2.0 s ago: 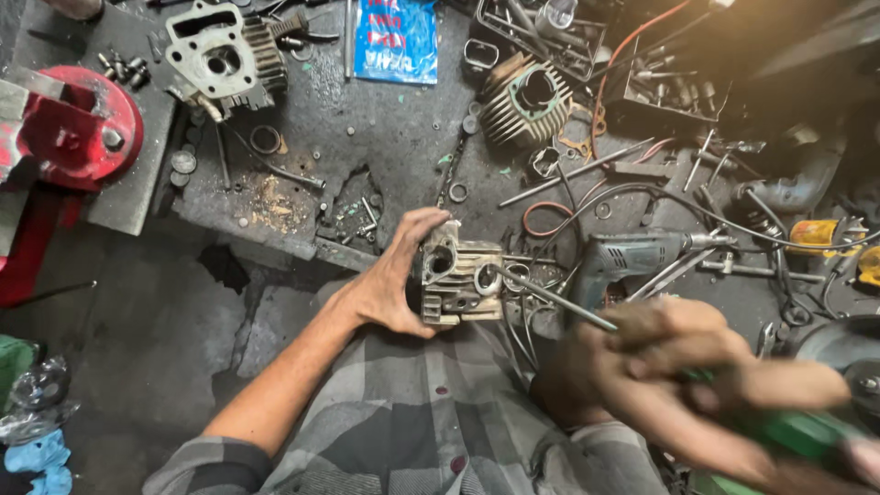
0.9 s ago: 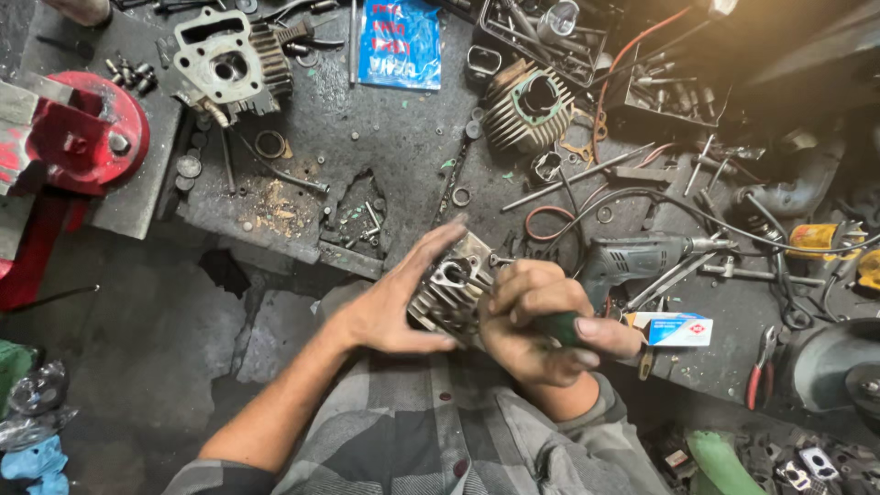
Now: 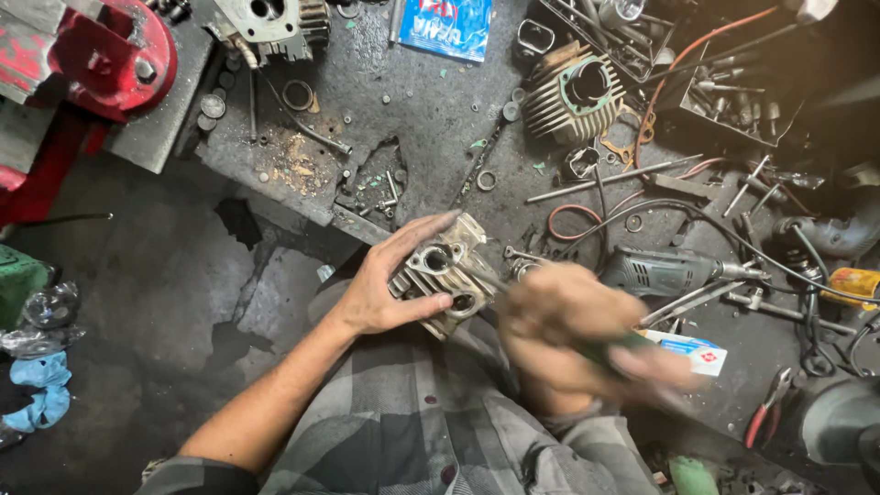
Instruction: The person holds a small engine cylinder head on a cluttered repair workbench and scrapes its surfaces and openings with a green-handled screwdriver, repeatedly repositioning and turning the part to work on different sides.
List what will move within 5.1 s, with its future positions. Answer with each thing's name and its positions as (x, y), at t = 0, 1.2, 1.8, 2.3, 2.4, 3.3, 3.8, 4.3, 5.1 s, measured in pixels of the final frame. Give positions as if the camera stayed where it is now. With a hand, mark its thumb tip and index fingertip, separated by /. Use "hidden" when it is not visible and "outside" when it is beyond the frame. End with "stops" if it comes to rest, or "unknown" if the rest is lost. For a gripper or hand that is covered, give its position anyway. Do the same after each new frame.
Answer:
small finned aluminium cylinder head: (444, 275) (459, 277) (455, 271) (421, 265) (414, 253) (397, 245) (421, 252) (462, 233) (468, 224)
green-handled screwdriver: (550, 319) (615, 319) (529, 289) (512, 270) (487, 264) (486, 262) (463, 246) (506, 224) (534, 208)
left hand: (446, 303)/(447, 216) (466, 307)/(462, 224) (458, 297)/(459, 218) (413, 273)/(421, 206) (384, 215)/(400, 202) (375, 168)/(392, 192) (423, 170)/(417, 217) (515, 127)/(499, 174) (529, 117)/(507, 163)
right hand: (714, 440)/(664, 376) (741, 432)/(660, 348) (645, 351)/(581, 306) (645, 306)/(594, 300) (606, 307)/(551, 298) (613, 311)/(571, 313) (551, 249)/(543, 274) (549, 234)/(542, 261) (628, 228)/(600, 262)

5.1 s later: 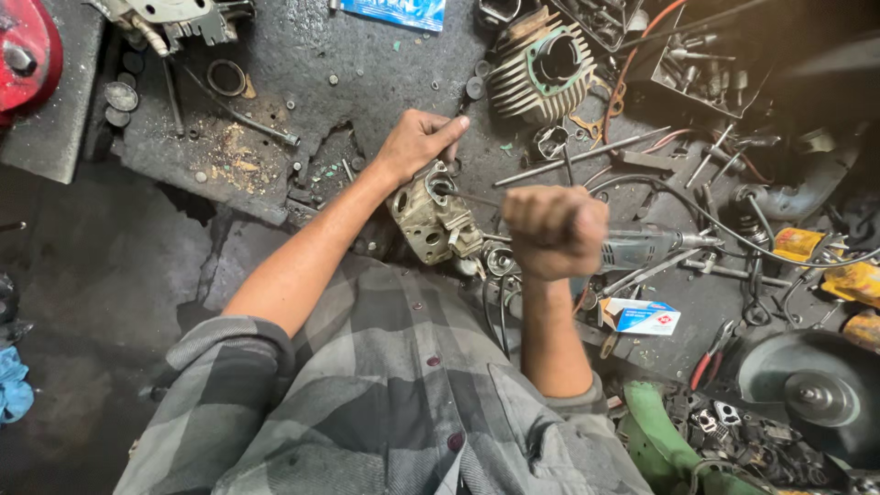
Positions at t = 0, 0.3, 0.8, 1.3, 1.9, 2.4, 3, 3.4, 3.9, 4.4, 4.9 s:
small finned aluminium cylinder head: (435, 220) (439, 224) (441, 225) (442, 225) (446, 228) (443, 229) (445, 226) (453, 224) (449, 223) (450, 225) (462, 221)
green-handled screwdriver: (502, 205) (523, 230) (530, 229) (493, 211) (510, 219) (534, 227) (507, 221) (543, 223) (510, 204) (533, 227) (514, 223)
left hand: (495, 103)/(473, 151) (507, 114)/(482, 161) (507, 121)/(482, 162) (505, 120)/(478, 164) (501, 127)/(477, 170) (502, 125)/(492, 159) (500, 127)/(491, 159) (483, 99)/(496, 130) (475, 277)/(420, 168) (486, 239)/(423, 145) (497, 242)/(453, 147)
right hand: (597, 230)/(569, 258) (610, 242)/(581, 266) (618, 257)/(591, 275) (543, 222)/(540, 259) (550, 244)/(550, 264) (623, 245)/(593, 265) (565, 242)/(555, 264) (618, 252)/(591, 273) (555, 211)/(548, 244) (627, 252)/(595, 272) (543, 256)/(539, 281)

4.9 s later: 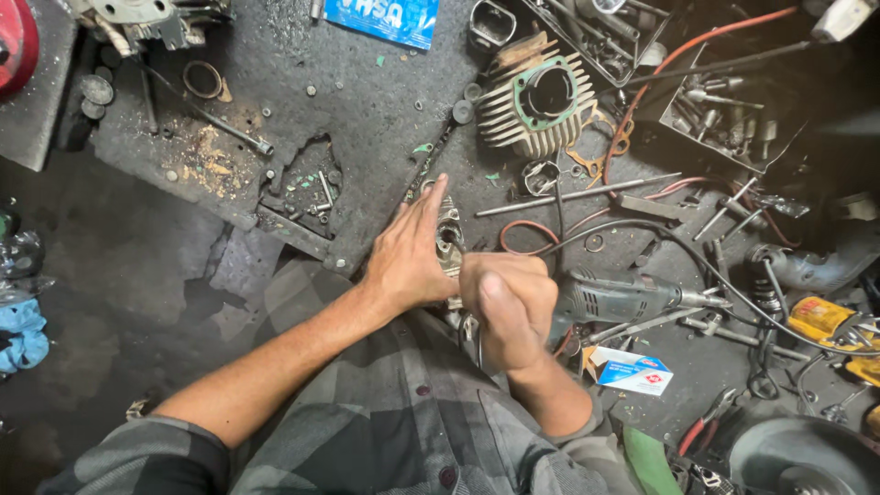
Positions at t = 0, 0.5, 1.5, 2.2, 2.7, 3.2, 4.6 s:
small finned aluminium cylinder head: (439, 247) (449, 259) (453, 256) (441, 260) (449, 258) (450, 261) (440, 271)
green-handled screwdriver: (474, 267) (520, 286) (509, 284) (519, 299) (480, 298) (483, 316) (475, 348)
left hand: (476, 273)/(436, 170) (483, 293)/(448, 177) (481, 291)/(452, 196) (464, 294)/(451, 208) (442, 301)/(456, 213) (450, 304)/(463, 212) (429, 307)/(461, 211)
right hand: (495, 310)/(497, 331) (577, 336)/(555, 350) (553, 317)/(545, 336) (584, 352)/(561, 356) (494, 380)/(499, 370) (513, 389)/(524, 378) (528, 428)/(524, 416)

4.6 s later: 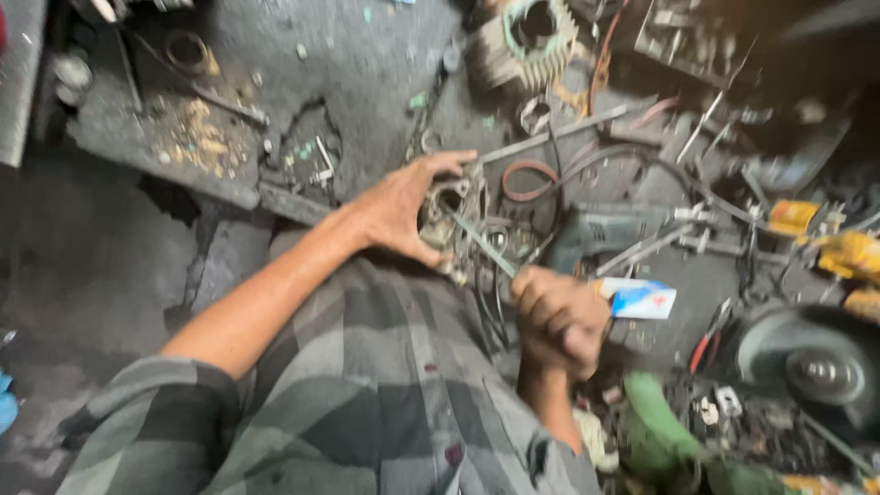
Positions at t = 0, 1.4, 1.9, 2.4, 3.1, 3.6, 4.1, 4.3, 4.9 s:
small finned aluminium cylinder head: (452, 220) (450, 219) (451, 219) (452, 216) (439, 221) (423, 198) (431, 198) (419, 193) (417, 194)
green-handled screwdriver: (510, 271) (518, 259) (508, 220) (482, 249) (488, 259) (493, 245) (469, 200) (452, 197) (480, 159)
left hand: (446, 260)/(467, 154) (448, 260)/(458, 165) (450, 258)/(456, 172) (451, 263)/(462, 173) (432, 261)/(456, 167) (390, 102)/(397, 75) (420, 241)/(406, 178) (396, 224)/(376, 170) (396, 235)/(368, 173)
right hand: (579, 326)/(567, 326) (610, 304)/(586, 308) (548, 238)/(526, 258) (499, 273)/(482, 282) (540, 310)/(516, 323) (547, 345)/(529, 317) (540, 235)/(513, 231) (499, 218)/(477, 221) (545, 140)/(511, 188)

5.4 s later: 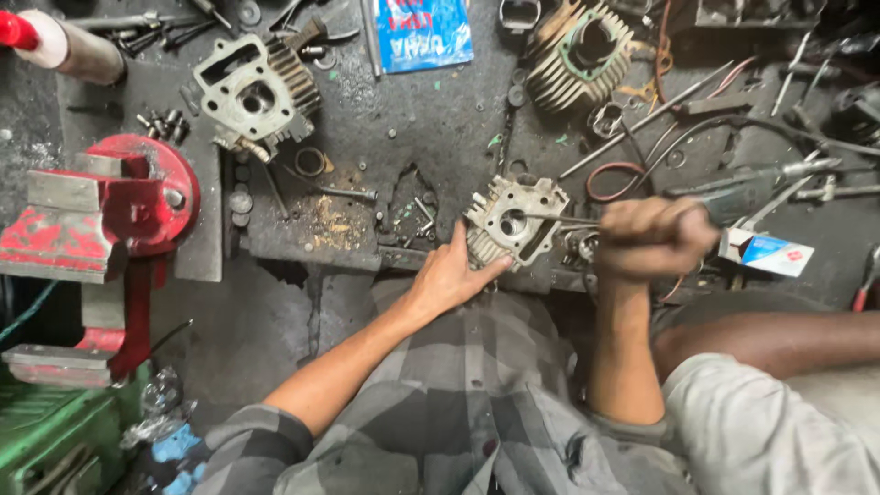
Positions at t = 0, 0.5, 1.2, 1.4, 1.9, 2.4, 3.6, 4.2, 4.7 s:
small finned aluminium cylinder head: (514, 221) (517, 216) (532, 218) (526, 224) (472, 226) (476, 220) (475, 217) (460, 224) (476, 225)
green-handled screwdriver: (595, 221) (578, 200) (590, 199) (580, 207) (515, 203) (515, 189) (522, 233) (601, 222) (544, 171)
left hand: (510, 262)/(460, 213) (517, 260)/(458, 209) (520, 261)/(481, 207) (515, 263)/(479, 202) (466, 271)/(422, 209) (475, 262)/(423, 222) (478, 258)/(429, 224) (469, 254)/(429, 229) (499, 267)/(446, 231)
right hand: (699, 209)/(665, 234) (653, 147)/(635, 189) (609, 160)/(595, 187) (559, 192)/(562, 216) (524, 161)/(525, 193) (555, 129)/(559, 167) (634, 219)/(602, 239) (756, 256)/(700, 251) (626, 191)/(611, 205)

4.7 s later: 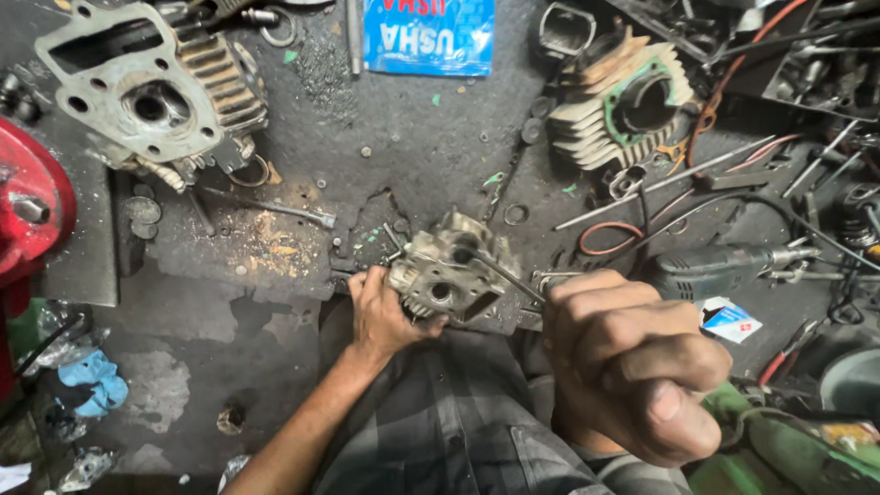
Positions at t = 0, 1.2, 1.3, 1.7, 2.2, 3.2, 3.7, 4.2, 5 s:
small finned aluminium cylinder head: (451, 272) (459, 278) (460, 278) (463, 277) (467, 278) (470, 280) (470, 279) stops
green-handled screwdriver: (557, 307) (552, 300) (503, 324) (551, 306) (561, 326) (457, 358) (564, 328) (522, 364) (553, 317)
left hand: (468, 314)/(415, 257) (470, 325)/(447, 229) (470, 324)/(446, 229) (470, 324)/(450, 225) (470, 321)/(450, 222) (462, 326)/(447, 231) (460, 326)/(447, 230) (458, 325)/(441, 238) (462, 314)/(445, 226)
right hand: (658, 403)/(628, 386) (655, 336)/(619, 353) (556, 382)/(550, 382) (654, 342)/(618, 354) (624, 349)/(605, 362) (388, 450)/(418, 452) (678, 400)/(639, 398) (599, 372)/(588, 398) (616, 368)/(592, 371)

